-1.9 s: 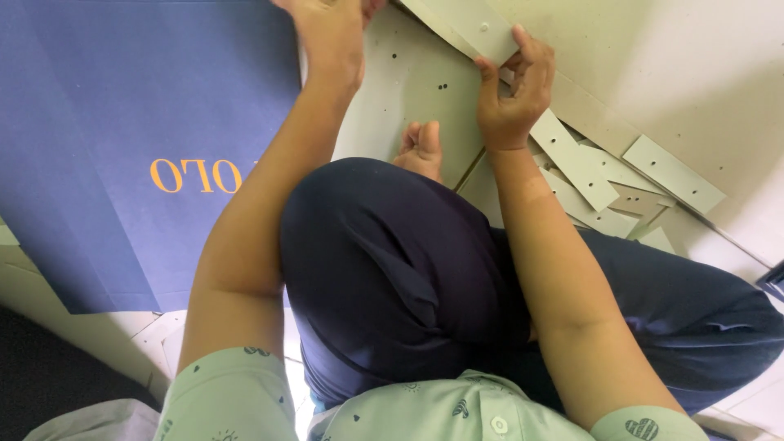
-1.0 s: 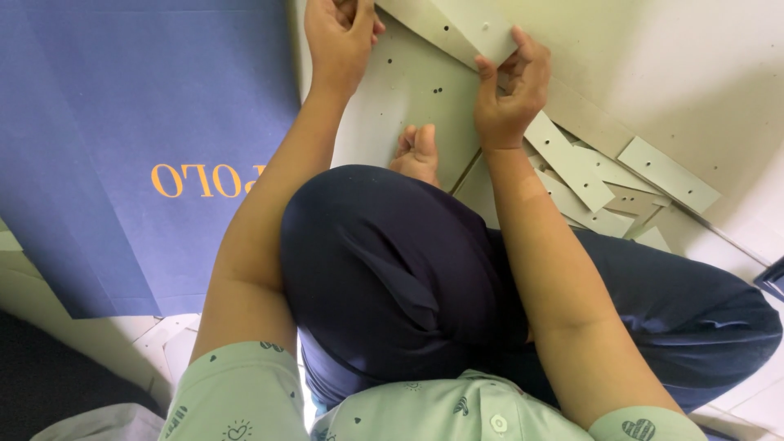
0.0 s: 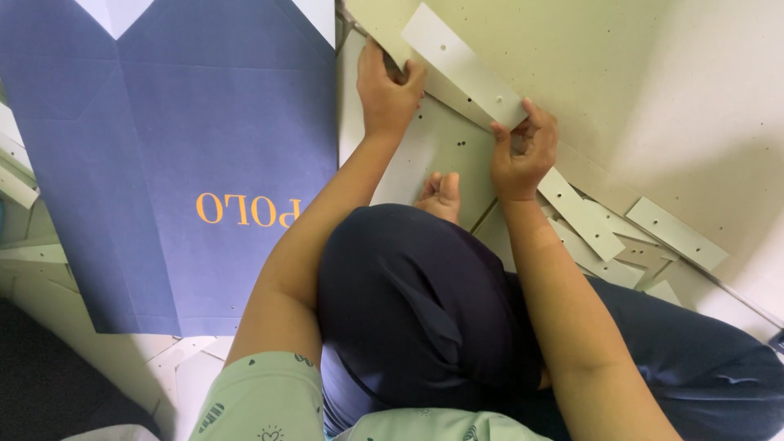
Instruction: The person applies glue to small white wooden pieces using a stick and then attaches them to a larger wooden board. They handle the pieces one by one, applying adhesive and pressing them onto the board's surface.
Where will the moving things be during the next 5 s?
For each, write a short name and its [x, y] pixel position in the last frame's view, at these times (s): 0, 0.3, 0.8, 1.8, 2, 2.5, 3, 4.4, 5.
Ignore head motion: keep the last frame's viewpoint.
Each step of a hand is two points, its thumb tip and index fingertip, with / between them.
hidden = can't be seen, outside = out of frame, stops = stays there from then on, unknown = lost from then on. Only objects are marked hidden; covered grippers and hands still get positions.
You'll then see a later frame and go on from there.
white strip with two holes: [466, 67] [465, 69] [466, 68] [471, 70] [481, 67] [447, 18] outside [513, 11] outside
large beige board: [637, 98] [636, 104] [637, 106] [634, 115] [628, 114] [628, 98] [628, 79] [697, 86] [631, 86]
left hand: [410, 67]/[400, 40] [408, 69]/[401, 60] [407, 70]/[401, 46] [398, 54]/[398, 54] [394, 50]/[399, 54] [386, 60]/[391, 69] [391, 67]/[394, 78] stops
right hand: [499, 121]/[526, 105] [500, 120]/[526, 104] [500, 120]/[526, 104] [504, 121]/[529, 103] [509, 117]/[534, 101] [440, 51]/[445, 24] [424, 44]/[433, 12] [562, 25]/[576, 51] [510, 29]/[522, 26]

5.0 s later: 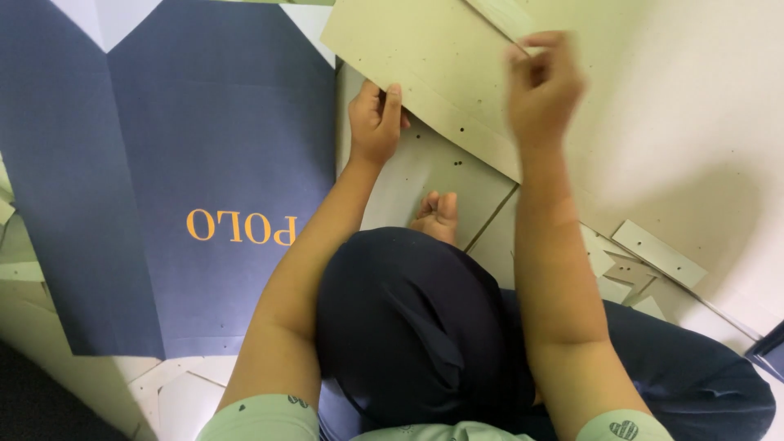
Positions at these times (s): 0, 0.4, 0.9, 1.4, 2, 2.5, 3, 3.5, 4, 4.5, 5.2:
large beige board: [625, 110] [605, 109] [605, 111] [608, 114] [609, 115] [607, 115] [607, 118] [606, 117] [625, 108] stops
left hand: [396, 87]/[399, 97] [392, 88]/[398, 92] [388, 85]/[380, 68] [394, 84]/[384, 76] [391, 83]/[381, 69] [387, 83]/[380, 72] [386, 84]/[378, 62] [392, 92]/[395, 90] [413, 91]/[410, 89] [411, 88]/[408, 90] [406, 91]/[406, 96]
right hand: [510, 53]/[523, 51] [409, 105]/[414, 100] [410, 105]/[409, 100] [410, 100]/[409, 99] [407, 103]/[408, 100] [402, 109]/[422, 83] [404, 108]/[413, 89] [411, 96]/[411, 95] [410, 98]/[419, 85] [412, 98]/[419, 87] [426, 91]/[415, 88]

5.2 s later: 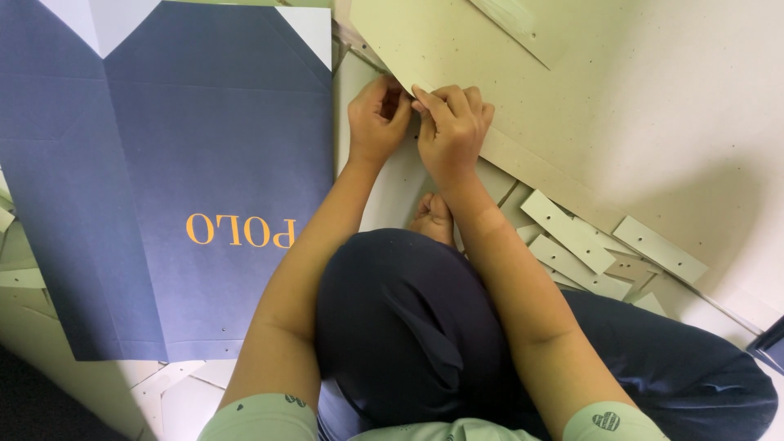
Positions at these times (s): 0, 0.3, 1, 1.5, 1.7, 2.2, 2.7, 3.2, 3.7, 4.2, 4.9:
white strip with two holes: [516, 22] [516, 22] [516, 22] [516, 22] [516, 22] [522, 39] [468, 64] [435, 102] [449, 88] stops
left hand: [405, 93]/[405, 98] [406, 93]/[404, 97] [377, 85]/[372, 63] [390, 85]/[355, 62] [381, 85]/[362, 91] [381, 86]/[379, 77] [368, 93]/[386, 82] [368, 88]/[384, 90] [370, 87]/[343, 51] [382, 83]/[340, 52] [381, 83]/[356, 55]
right hand: [425, 93]/[414, 90] [428, 94]/[414, 91] [409, 100]/[422, 93] [478, 79]/[498, 65] [507, 75]/[558, 35] [529, 75]/[560, 26] [507, 104]/[509, 112] [463, 144]/[473, 139] [487, 137]/[547, 122] [472, 135]/[527, 120] [469, 135]/[514, 120]

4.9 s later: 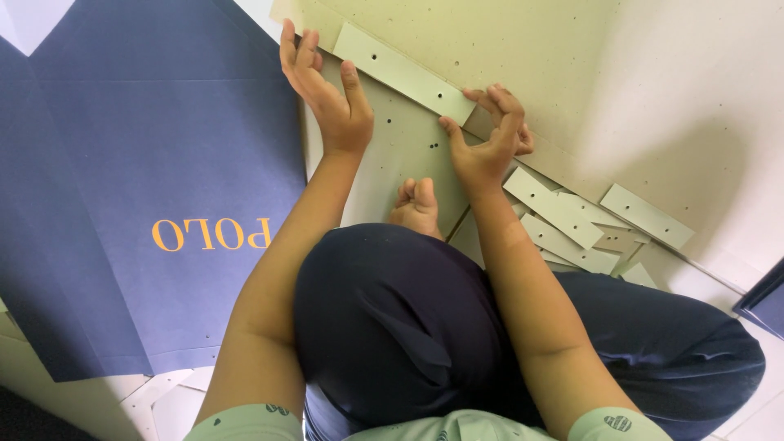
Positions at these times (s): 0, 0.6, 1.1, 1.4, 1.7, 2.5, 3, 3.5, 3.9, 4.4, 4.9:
white strip with two holes: [404, 74] [448, 45] [481, 77] [465, 94] [458, 110] [426, 73] [413, 80] [412, 78] [411, 78] [425, 50] [398, 87]
large beige board: [594, 88] [608, 81] [574, 91] [647, 13] [630, 58] [613, 72] [606, 78] [602, 83] [603, 84] [605, 88] [593, 91]
left hand: [344, 64]/[313, 34] [343, 68]/[315, 32] [342, 73]/[321, 38] [339, 75]/[321, 41] [339, 76]/[319, 39] [342, 74]/[324, 40] [342, 74]/[326, 41] [343, 75]/[326, 41] [341, 76]/[321, 43] [345, 69]/[317, 48] [326, 82]/[304, 55]
right hand: [443, 114]/[490, 95] [497, 91]/[545, 63] [565, 5]/[482, 19] [419, 48]/[439, 44] [393, 42]/[394, 66] [462, 136]/[475, 96] [453, 130]/[461, 99] [451, 126]/[460, 100] [449, 123]/[463, 94] [465, 110]/[496, 70] [440, 129]/[464, 91]

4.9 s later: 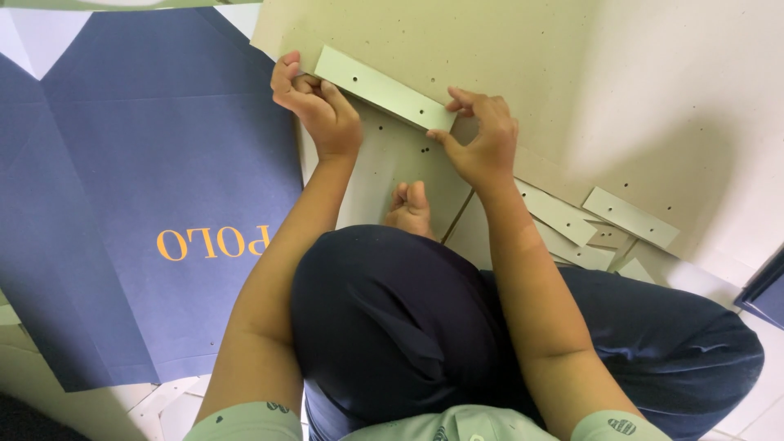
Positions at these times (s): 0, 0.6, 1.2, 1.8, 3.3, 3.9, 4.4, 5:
left hand: [319, 91]/[296, 67] [322, 79]/[297, 68] [327, 82]/[300, 72] [330, 80]/[301, 68] [322, 77]/[290, 73] [325, 78]/[288, 71] [329, 73]/[289, 69] [332, 69]/[296, 69]
right hand: [430, 132]/[451, 94] [423, 130]/[440, 109] [423, 128]/[434, 113] [427, 124]/[434, 113] [425, 123]/[431, 112] [426, 125]/[433, 110] [421, 131]/[425, 114] [415, 134]/[406, 103]

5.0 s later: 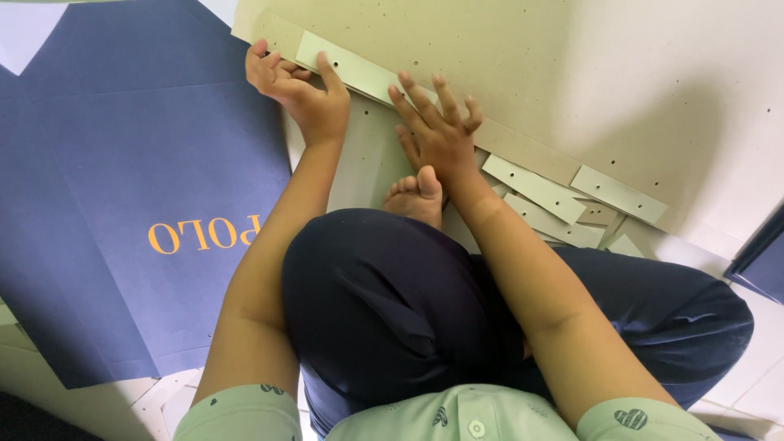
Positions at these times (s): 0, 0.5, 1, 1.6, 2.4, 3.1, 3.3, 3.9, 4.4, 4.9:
white strip with two holes: [364, 75] [361, 78] [368, 81] [367, 78] [364, 77] [366, 75] [361, 77] [353, 78] [377, 100] [469, 142]
large beige board: [564, 76] [560, 83] [558, 88] [552, 87] [550, 86] [553, 63] [551, 50] [552, 51] [593, 72] outside
left hand: [317, 57]/[280, 57] [302, 60]/[272, 58] [308, 65]/[268, 68] [318, 55]/[268, 65] [312, 56]/[268, 62] [311, 60]/[272, 65] [314, 63]/[270, 66] [314, 69]/[265, 67] [312, 79]/[214, 68] [574, 179]/[655, 145]
right hand: [403, 120]/[392, 89] [402, 123]/[399, 81] [420, 116]/[454, 72] [418, 112]/[418, 94] [416, 111]/[414, 87] [401, 118]/[402, 90] [384, 109]/[388, 85] [376, 118]/[368, 75] [434, 142]/[437, 103] [697, 214]/[666, 163]

